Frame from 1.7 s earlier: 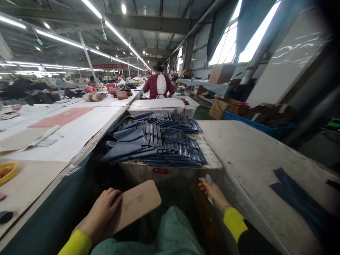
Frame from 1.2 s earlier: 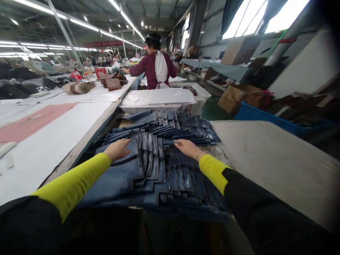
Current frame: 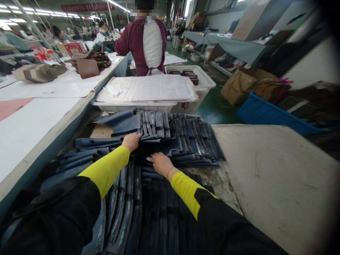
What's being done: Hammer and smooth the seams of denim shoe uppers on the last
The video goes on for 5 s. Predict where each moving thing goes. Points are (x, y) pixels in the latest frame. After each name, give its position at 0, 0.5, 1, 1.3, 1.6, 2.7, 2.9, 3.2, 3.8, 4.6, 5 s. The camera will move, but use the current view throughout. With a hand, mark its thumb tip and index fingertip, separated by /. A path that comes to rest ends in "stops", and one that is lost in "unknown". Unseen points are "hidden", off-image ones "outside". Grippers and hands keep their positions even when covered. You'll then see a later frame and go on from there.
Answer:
bunch of denim shoe uppers: (141, 124) (130, 108) (65, 124) (73, 227) (75, 246) outside stops
small white smoothing tool: (150, 159) (152, 159) (163, 158) (169, 157) (169, 167) outside outside outside hidden hidden hidden
left hand: (138, 140)/(141, 137) (124, 90)/(120, 84) outside outside outside outside unknown
right hand: (154, 161)/(152, 160) (154, 162)/(152, 162) (159, 147)/(159, 147) (163, 148)/(162, 149) (158, 159)/(157, 157) outside outside outside unknown

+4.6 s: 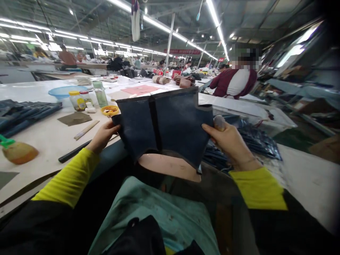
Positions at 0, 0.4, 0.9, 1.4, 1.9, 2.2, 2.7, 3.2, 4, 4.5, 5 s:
blue denim shoe upper: (159, 129) (165, 157) (171, 173) (172, 172) (174, 174) (178, 172) (174, 167) (174, 168) (173, 165) (170, 164) (169, 160)
small white smoothing tool: (219, 124) (203, 146) (211, 165) (207, 172) (208, 191) (207, 192) (207, 193) (209, 195) (203, 173) (199, 172) (184, 168)
left hand: (121, 126)/(122, 122) (135, 150)/(135, 152) (143, 155)/(143, 153) (144, 156)/(143, 155) (145, 157)/(143, 153) (166, 164)/(170, 157) (191, 179)/(198, 171) (196, 180)/(200, 174) (197, 180)/(202, 175) (194, 180)/(199, 174) (179, 175)/(184, 169)
right hand: (201, 126)/(204, 128) (194, 147)/(195, 150) (206, 163)/(202, 161) (204, 172)/(202, 166) (204, 189)/(201, 185) (202, 189)/(200, 182) (204, 190)/(201, 182) (208, 194)/(207, 182) (206, 178)/(202, 171) (202, 176)/(198, 170) (186, 172)/(182, 167)

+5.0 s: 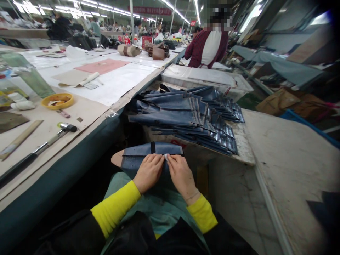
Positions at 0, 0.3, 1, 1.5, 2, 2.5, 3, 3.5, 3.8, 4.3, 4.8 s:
blue denim shoe upper: (149, 152) (149, 152) (153, 159) (152, 162) (154, 160) (153, 155) (153, 157) (156, 159) stops
small white smoothing tool: (167, 157) (160, 156) (158, 158) (158, 159) (158, 159) (155, 155) (156, 157) (163, 162) (168, 162) (172, 154) (183, 150)
left hand: (163, 166)/(167, 158) (155, 166)/(159, 157) (148, 170)/(152, 159) (142, 163)/(144, 159) (152, 165)/(157, 160) (152, 167)/(156, 159) (152, 169)/(157, 159) (155, 168)/(160, 158) (156, 169)/(161, 160) (158, 167)/(163, 159) (152, 168)/(157, 159)
right hand: (169, 161)/(165, 156) (162, 162)/(159, 156) (162, 163)/(158, 158) (163, 162)/(158, 159) (162, 162)/(158, 160) (159, 158)/(154, 156) (160, 160)/(154, 156) (167, 167)/(161, 161) (172, 166)/(167, 161) (176, 159)/(171, 154) (185, 159)/(182, 149)

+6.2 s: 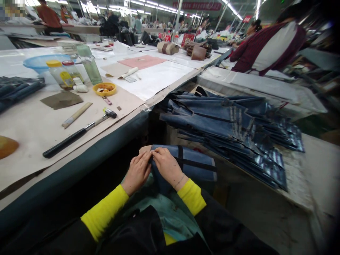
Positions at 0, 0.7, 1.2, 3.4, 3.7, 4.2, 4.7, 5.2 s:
black-handled hammer: (85, 130) (85, 129) (120, 155) hidden (138, 167) (139, 173) (148, 171) (157, 167)
small white smoothing tool: (153, 152) (184, 168) (188, 173) (189, 172) (189, 173) (191, 176) (190, 173) (191, 173)
left hand: (150, 165)/(153, 152) (91, 134)/(86, 128) (118, 159)/(117, 164) unknown
right hand: (156, 157)/(151, 154) (188, 174)/(182, 166) (192, 181)/(186, 169) (195, 183)/(189, 171) stops

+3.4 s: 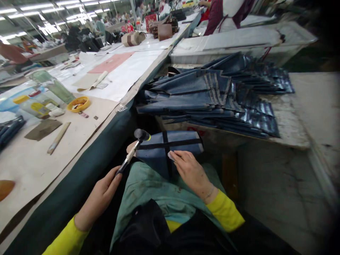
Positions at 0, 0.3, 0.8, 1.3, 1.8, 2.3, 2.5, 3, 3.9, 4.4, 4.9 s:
black-handled hammer: hidden (123, 167) (125, 172) (131, 167) (137, 161) (149, 162) (152, 154) (171, 155) (62, 152) stops
small white smoothing tool: (171, 155) (171, 156) (173, 158) (171, 156) (172, 155) (181, 155) (180, 154) (181, 156) (172, 152) (164, 155) (161, 155)
right hand: (179, 164)/(171, 154) (178, 164)/(170, 154) (178, 164)/(171, 154) (179, 163)/(171, 154) (179, 163)/(171, 154) (186, 160)/(179, 148) (188, 162)/(180, 150) (189, 163)/(181, 151) (176, 155)/(171, 149) (164, 157)/(163, 151) (162, 157)/(161, 153)

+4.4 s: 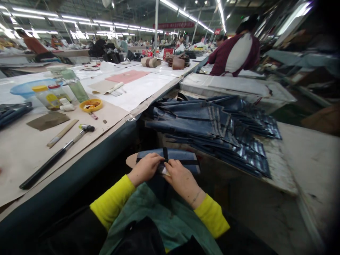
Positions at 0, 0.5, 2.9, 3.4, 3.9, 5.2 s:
blue denim shoe upper: (167, 158) (168, 161) (175, 87) outside stops
small white smoothing tool: (165, 171) (161, 170) (324, 93) (273, 163) (251, 193) (204, 158)
left hand: (157, 162)/(164, 160) (159, 163)/(166, 165) (166, 167)/(175, 157) (160, 153)/(158, 153) (158, 154)/(157, 150) (186, 137)/(191, 128)
right hand: (165, 173)/(164, 166) (162, 172)/(162, 168) (293, 84)/(267, 81) unknown

